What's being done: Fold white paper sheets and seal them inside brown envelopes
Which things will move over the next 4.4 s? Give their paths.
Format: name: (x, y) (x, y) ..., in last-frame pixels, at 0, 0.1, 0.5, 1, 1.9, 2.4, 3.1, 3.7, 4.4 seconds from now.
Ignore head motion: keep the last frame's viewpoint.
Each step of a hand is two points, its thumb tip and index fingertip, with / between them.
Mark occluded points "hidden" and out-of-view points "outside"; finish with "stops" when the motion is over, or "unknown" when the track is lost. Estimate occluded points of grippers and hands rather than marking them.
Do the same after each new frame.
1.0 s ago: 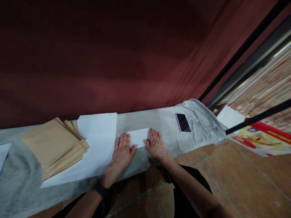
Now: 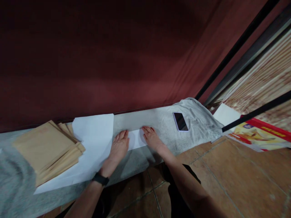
left hand: (128, 139)/(129, 132) (127, 138)/(129, 131) (126, 135)/(129, 135) (124, 148)/(129, 147) (134, 150)/(132, 139) (134, 147)/(131, 136) (137, 145)/(130, 135) (131, 151)/(132, 138) (133, 149)/(132, 138)
right hand: (145, 135)/(141, 128) (145, 134)/(141, 128) (145, 131)/(142, 129) (148, 141)/(144, 142) (136, 143)/(138, 133) (141, 142)/(144, 132) (143, 142)/(145, 132) (133, 153)/(132, 141) (140, 156)/(140, 142)

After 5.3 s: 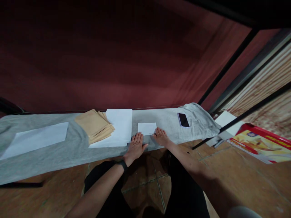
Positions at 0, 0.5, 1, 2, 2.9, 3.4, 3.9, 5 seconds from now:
left hand: (146, 144)/(142, 136) (145, 140)/(144, 133) (145, 132)/(141, 126) (145, 137)/(143, 129) (147, 144)/(146, 136) (141, 139)/(143, 134) (140, 136)/(144, 134) (140, 127)/(139, 119)
right hand: (153, 136)/(155, 130) (145, 133)/(144, 128) (150, 130)/(152, 124) (149, 136)/(151, 128) (147, 140)/(148, 131) (152, 136)/(154, 128) (151, 136)/(152, 128) (155, 125)/(155, 124)

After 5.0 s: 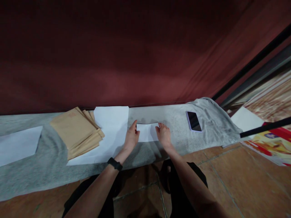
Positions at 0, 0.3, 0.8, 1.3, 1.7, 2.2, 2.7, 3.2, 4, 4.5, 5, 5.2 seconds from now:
folded white paper sheet: (147, 132) (145, 133) (145, 134) (144, 136) (140, 136) (140, 137) (141, 136) (141, 136) (147, 129) stops
brown paper envelope: (73, 128) (73, 128) (73, 128) (73, 128) (73, 128) (73, 128) (73, 128) (73, 128) (119, 133) (131, 141) stops
left hand: (138, 132)/(137, 121) (137, 133)/(141, 127) (145, 137)/(144, 127) (147, 140)/(143, 128) (151, 147)/(151, 136) (149, 150)/(145, 138) (99, 134)/(96, 130) (80, 144)/(81, 146) (138, 144)/(142, 143) (139, 152)/(140, 129) (139, 151)/(142, 130) (139, 149)/(142, 129)
right hand: (158, 128)/(157, 126) (153, 129)/(152, 123) (149, 136)/(150, 127) (154, 136)/(157, 127) (150, 137)/(149, 129) (148, 137)/(147, 129) (147, 138)/(149, 128) (148, 138)/(149, 128) (140, 136)/(136, 135) (150, 136)/(147, 135) (155, 136)/(151, 135) (156, 134)/(154, 131)

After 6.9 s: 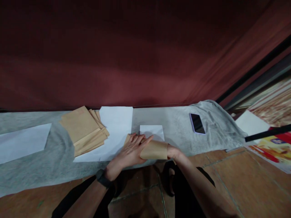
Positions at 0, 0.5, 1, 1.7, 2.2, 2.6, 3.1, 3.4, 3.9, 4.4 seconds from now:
folded white paper sheet: (151, 133) (151, 133) (151, 133) (152, 135) (158, 130) (168, 120) (164, 127) (163, 130) (161, 127) hidden
brown paper envelope: (145, 148) (147, 144) (143, 142) (133, 132) (131, 132) (132, 133) (131, 133) (133, 134) (139, 135) (140, 135)
left hand: (144, 158)/(151, 137) (144, 153)/(151, 134) (142, 148)/(152, 133) (135, 140)/(136, 121) (134, 141)/(135, 122) (135, 143)/(136, 123) (136, 143)/(136, 123) (137, 144)/(138, 123) (142, 145)/(144, 124) (143, 145)/(145, 125)

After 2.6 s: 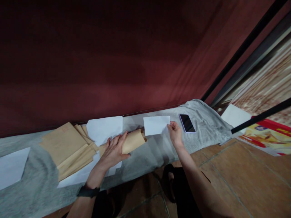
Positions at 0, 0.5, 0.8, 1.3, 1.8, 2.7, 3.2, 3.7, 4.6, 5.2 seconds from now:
folded white paper sheet: (157, 125) (154, 133) (155, 135) (153, 133) hidden hidden hidden hidden hidden hidden
brown paper envelope: (123, 144) (122, 144) (124, 145) (131, 144) (131, 144) (132, 142) (141, 126) (138, 127) (140, 127) (142, 130)
left hand: (127, 153)/(126, 132) (128, 153)/(126, 132) (130, 154)/(128, 133) (135, 154)/(134, 132) (136, 154)/(135, 133) (136, 152)/(136, 133) (136, 137)/(130, 133) (146, 141)/(143, 139) (142, 141)/(138, 137) (146, 147)/(134, 136)
right hand: (168, 125)/(167, 125) (164, 131)/(165, 134) (163, 133)/(164, 136) (151, 136)/(153, 141) (149, 139)/(148, 141) (150, 140)/(149, 139) (153, 136)/(151, 132) (151, 138)/(150, 134) (152, 138)/(150, 140) (151, 139)/(150, 140)

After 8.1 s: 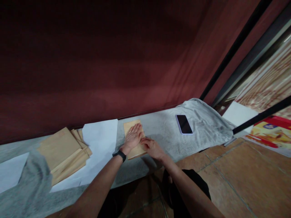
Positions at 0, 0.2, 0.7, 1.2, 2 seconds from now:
left hand: (141, 134)/(142, 126) (142, 139)/(143, 131) (145, 158)/(146, 149) (148, 162)/(147, 149) (143, 170)/(147, 154)
right hand: (145, 146)/(138, 146) (145, 145)/(141, 146) (141, 142)/(137, 141) (137, 136)/(137, 128) (139, 141)/(139, 132)

